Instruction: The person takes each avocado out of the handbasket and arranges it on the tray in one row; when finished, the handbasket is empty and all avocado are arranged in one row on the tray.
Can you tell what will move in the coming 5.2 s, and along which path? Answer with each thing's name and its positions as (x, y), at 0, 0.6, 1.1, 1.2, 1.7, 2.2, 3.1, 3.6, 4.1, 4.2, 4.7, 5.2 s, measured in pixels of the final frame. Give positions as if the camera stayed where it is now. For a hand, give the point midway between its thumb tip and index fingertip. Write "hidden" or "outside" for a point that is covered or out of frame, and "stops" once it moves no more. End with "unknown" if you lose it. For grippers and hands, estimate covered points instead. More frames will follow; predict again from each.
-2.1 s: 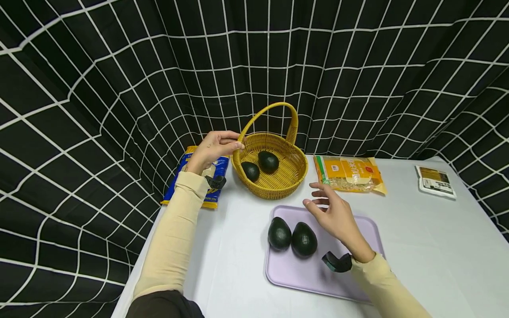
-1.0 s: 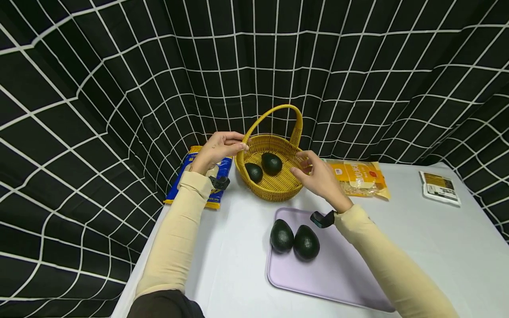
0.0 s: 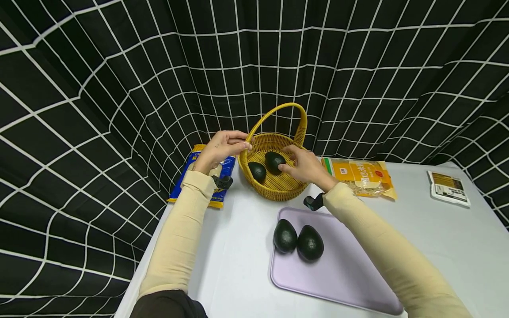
right hand: (286, 158) (282, 157) (280, 155) (279, 155) (278, 154) (277, 155) (275, 158) (274, 158) (272, 158) (272, 157) (274, 152) (277, 149)

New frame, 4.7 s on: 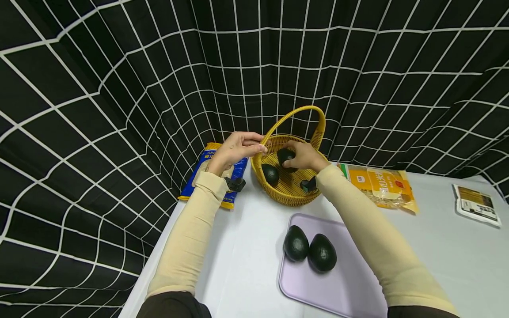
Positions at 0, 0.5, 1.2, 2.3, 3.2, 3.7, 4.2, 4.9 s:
dark green avocado: (286, 159) (291, 156) (296, 157) (319, 177) (333, 197) (342, 209) (349, 221) (357, 236)
right hand: (289, 155) (293, 152) (298, 152) (322, 172) (338, 191) (346, 203) (353, 214) (362, 229)

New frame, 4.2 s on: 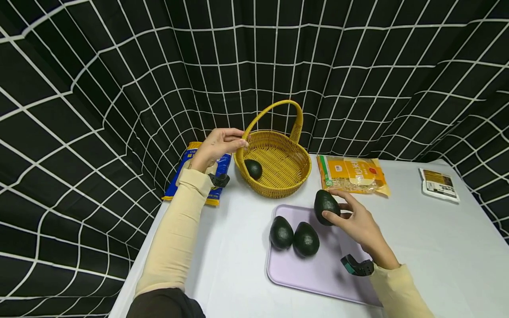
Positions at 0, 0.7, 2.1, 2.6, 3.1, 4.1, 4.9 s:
dark green avocado: (327, 208) (335, 221) (333, 244) stops
right hand: (331, 200) (339, 214) (338, 237) (336, 239) (338, 238) (344, 235) (333, 193)

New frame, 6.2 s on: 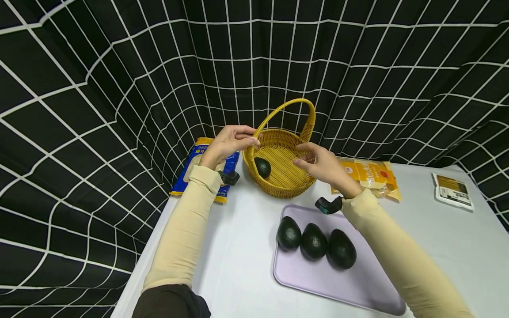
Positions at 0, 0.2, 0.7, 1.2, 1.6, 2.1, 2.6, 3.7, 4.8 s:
dark green avocado: (262, 168) (262, 168) (262, 168) (262, 168) (262, 168) (262, 168) (263, 168) (270, 160) (291, 163)
right hand: (300, 156) (292, 157) (276, 157) (265, 158) (261, 159) (258, 161) (259, 164) (269, 157) (290, 159)

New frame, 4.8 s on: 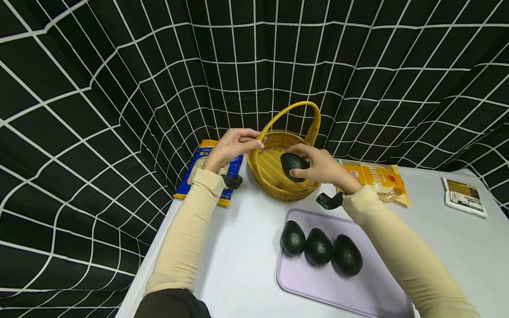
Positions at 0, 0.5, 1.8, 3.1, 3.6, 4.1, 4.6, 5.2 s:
dark green avocado: (295, 167) (309, 175) (351, 198) (382, 244) (379, 257) (377, 261) stops
right hand: (295, 162) (308, 170) (354, 192) (383, 236) (380, 249) (379, 253) (379, 255) (383, 252)

